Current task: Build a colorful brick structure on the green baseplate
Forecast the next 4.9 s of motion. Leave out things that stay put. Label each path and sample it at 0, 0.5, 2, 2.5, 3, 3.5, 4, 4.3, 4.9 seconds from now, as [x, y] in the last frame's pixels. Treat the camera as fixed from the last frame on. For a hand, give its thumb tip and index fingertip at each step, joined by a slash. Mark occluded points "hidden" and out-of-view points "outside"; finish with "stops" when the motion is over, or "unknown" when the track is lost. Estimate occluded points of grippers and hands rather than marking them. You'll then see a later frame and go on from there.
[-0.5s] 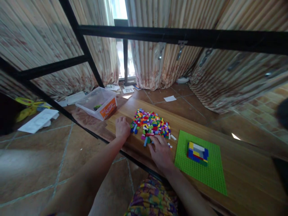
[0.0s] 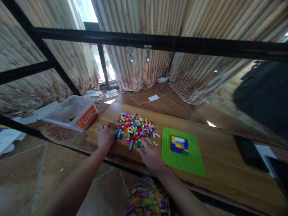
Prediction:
dark green brick: [139, 144] [198, 158] [185, 150] [185, 150] stops
right hand: [139, 148]/[137, 141] [195, 160]/[195, 154] [188, 148]/[189, 144] [187, 147]/[188, 145] [186, 147]/[187, 145] [190, 154]/[187, 153] [156, 162]/[152, 161] [159, 152]/[156, 151] [155, 147]/[153, 142]

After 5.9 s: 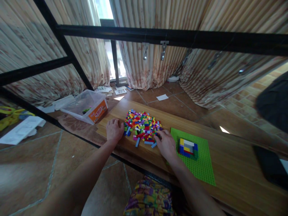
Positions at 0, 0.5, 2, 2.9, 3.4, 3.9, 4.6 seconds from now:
small orange brick: hidden hidden [159, 148] [162, 145] [166, 155] [198, 162] [195, 157]
small green brick: hidden hidden hidden [160, 143] [152, 131] hidden hidden
left hand: [122, 123]/[120, 121] [122, 123]/[119, 121] [160, 144]/[160, 150] [159, 139]/[160, 143] [156, 130]/[156, 134] [164, 138]/[164, 140] [196, 171]/[193, 157]
right hand: [156, 136]/[155, 134] [156, 136]/[155, 135] [159, 150]/[156, 149] [164, 145]/[161, 150] [167, 155]/[164, 156] [199, 165]/[196, 163] [198, 157]/[195, 160]

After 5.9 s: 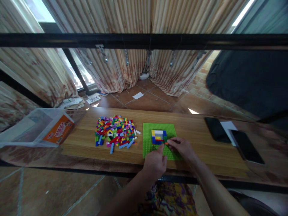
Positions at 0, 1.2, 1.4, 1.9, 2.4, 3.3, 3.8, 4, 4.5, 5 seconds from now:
left hand: [165, 156]/[163, 145] [91, 133]/[92, 131] [91, 133]/[93, 132] [91, 133]/[95, 132] stops
right hand: [167, 140]/[169, 142] [150, 164]/[149, 168] [140, 164]/[139, 169] [128, 159]/[127, 163] [117, 145]/[115, 145] [117, 137]/[113, 138] [114, 130]/[112, 130] [107, 128]/[107, 126] [115, 135]/[113, 138] [111, 129]/[109, 128]

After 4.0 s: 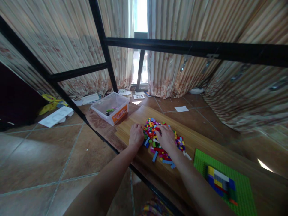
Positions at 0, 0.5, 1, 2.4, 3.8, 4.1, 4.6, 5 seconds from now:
white brick: hidden hidden hidden [167, 143] hidden [173, 152] hidden hidden
left hand: [141, 128]/[143, 129] [141, 128]/[143, 128] [141, 128]/[143, 128] [144, 129]/[144, 126] [176, 150]/[177, 151] [174, 148]/[175, 152] [166, 143]/[169, 139] [165, 127]/[160, 125]
right hand: [157, 131]/[156, 128] [162, 142]/[158, 144] [158, 133]/[155, 131] [171, 146]/[168, 141] [174, 150]/[170, 147] [177, 149]/[173, 147] [178, 150]/[175, 144] [181, 165]/[176, 161]

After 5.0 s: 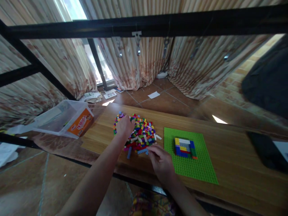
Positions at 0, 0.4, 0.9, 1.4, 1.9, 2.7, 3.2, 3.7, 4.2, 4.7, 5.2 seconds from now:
dark green brick: hidden hidden [182, 169] [197, 160] [192, 154] [189, 154] [189, 155] [190, 158] [192, 162] stops
left hand: [133, 120]/[129, 119] [131, 121]/[129, 121] [175, 165]/[178, 167] [185, 164]/[185, 158] [190, 169]/[184, 155] [190, 170]/[183, 155] [189, 172]/[181, 153] [187, 175]/[189, 153] [186, 175]/[188, 152] [180, 176]/[178, 159] [157, 185]/[157, 170]
right hand: [150, 151]/[146, 149] [159, 158]/[154, 156] [180, 173]/[177, 163] [198, 164]/[193, 158] [195, 157]/[192, 150] [192, 150]/[197, 144] [190, 149]/[195, 143] [210, 149]/[200, 146] [203, 153]/[196, 148] [200, 158]/[195, 149] [200, 160]/[194, 152]

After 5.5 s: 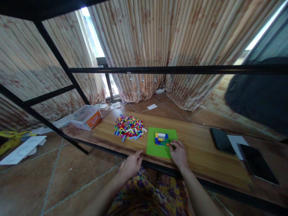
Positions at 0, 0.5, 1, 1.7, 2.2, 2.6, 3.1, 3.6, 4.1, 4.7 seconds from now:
small light purple brick: hidden hidden hidden hidden hidden hidden hidden [151, 141] [161, 141] [160, 142]
left hand: [141, 159]/[143, 151] [138, 155]/[141, 151] [124, 138]/[125, 136] [116, 129]/[117, 127] [123, 124]/[125, 123] [128, 125]/[132, 122] [128, 122]/[130, 121] [152, 144]/[154, 142] [161, 142]/[162, 141] [160, 142]/[162, 142]

